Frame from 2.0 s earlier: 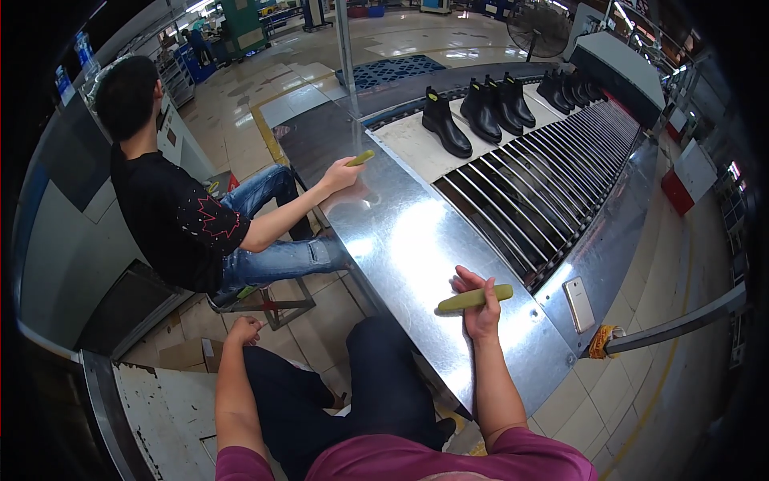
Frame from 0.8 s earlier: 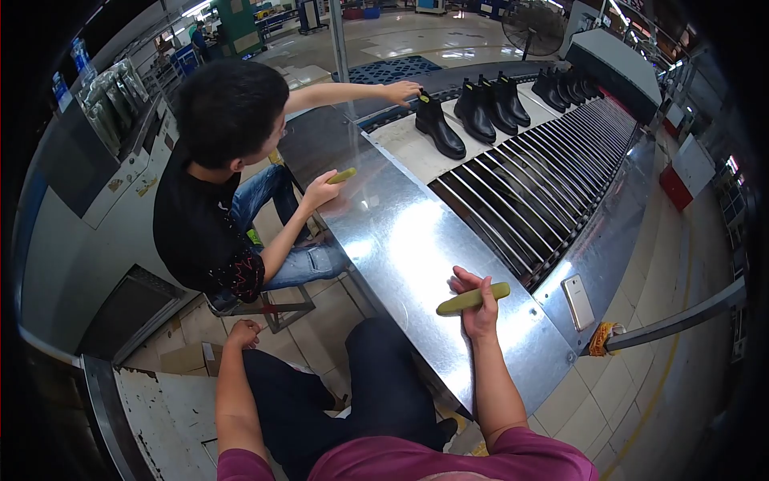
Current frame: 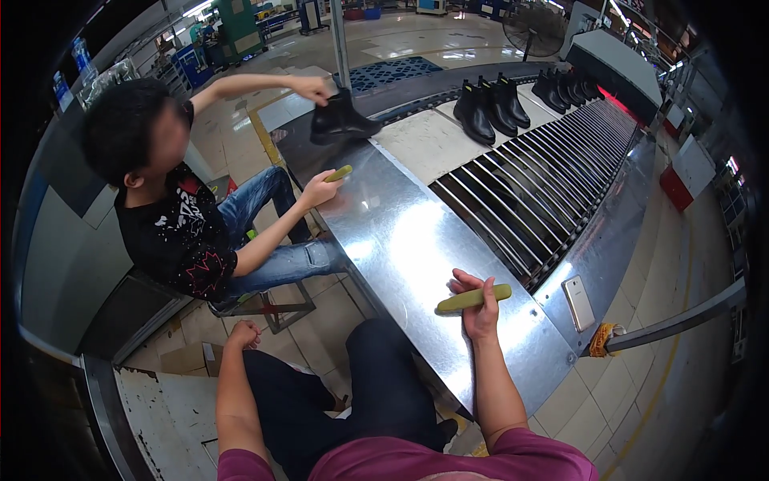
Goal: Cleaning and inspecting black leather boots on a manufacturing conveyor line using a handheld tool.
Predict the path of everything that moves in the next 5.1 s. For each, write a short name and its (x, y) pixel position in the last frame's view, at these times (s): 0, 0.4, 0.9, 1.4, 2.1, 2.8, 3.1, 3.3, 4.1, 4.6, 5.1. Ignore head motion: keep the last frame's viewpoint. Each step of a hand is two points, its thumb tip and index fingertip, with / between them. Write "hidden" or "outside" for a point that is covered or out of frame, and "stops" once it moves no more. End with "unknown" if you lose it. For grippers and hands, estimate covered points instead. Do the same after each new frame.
left hand: (254, 331)/(260, 334) (255, 331)/(260, 336) (252, 333)/(259, 334) (257, 325)/(260, 332) (252, 334)/(261, 334) (261, 327)/(262, 334) (262, 324)/(259, 335) (250, 329)/(255, 334) (256, 316)/(262, 318) (261, 324)/(262, 328) (260, 325)/(261, 327)

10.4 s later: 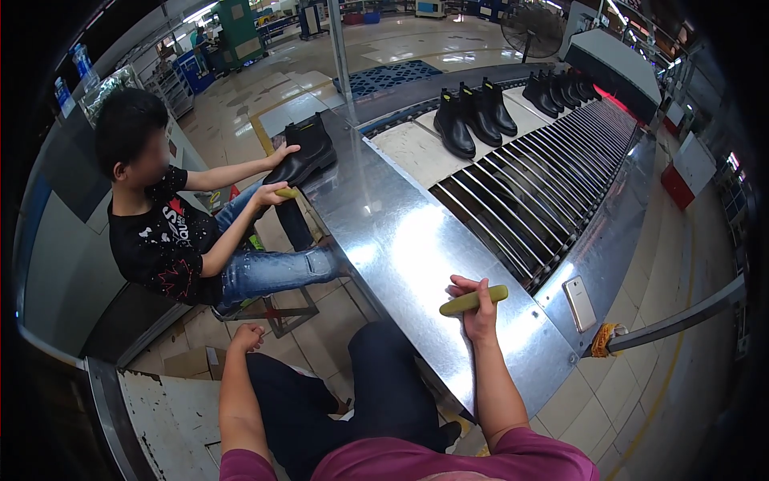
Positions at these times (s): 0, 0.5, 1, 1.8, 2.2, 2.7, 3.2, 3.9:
olive-green tapered hand tool: (475, 299) (475, 300) (476, 299) (477, 299) (478, 298) (480, 297) (482, 296) (482, 276)

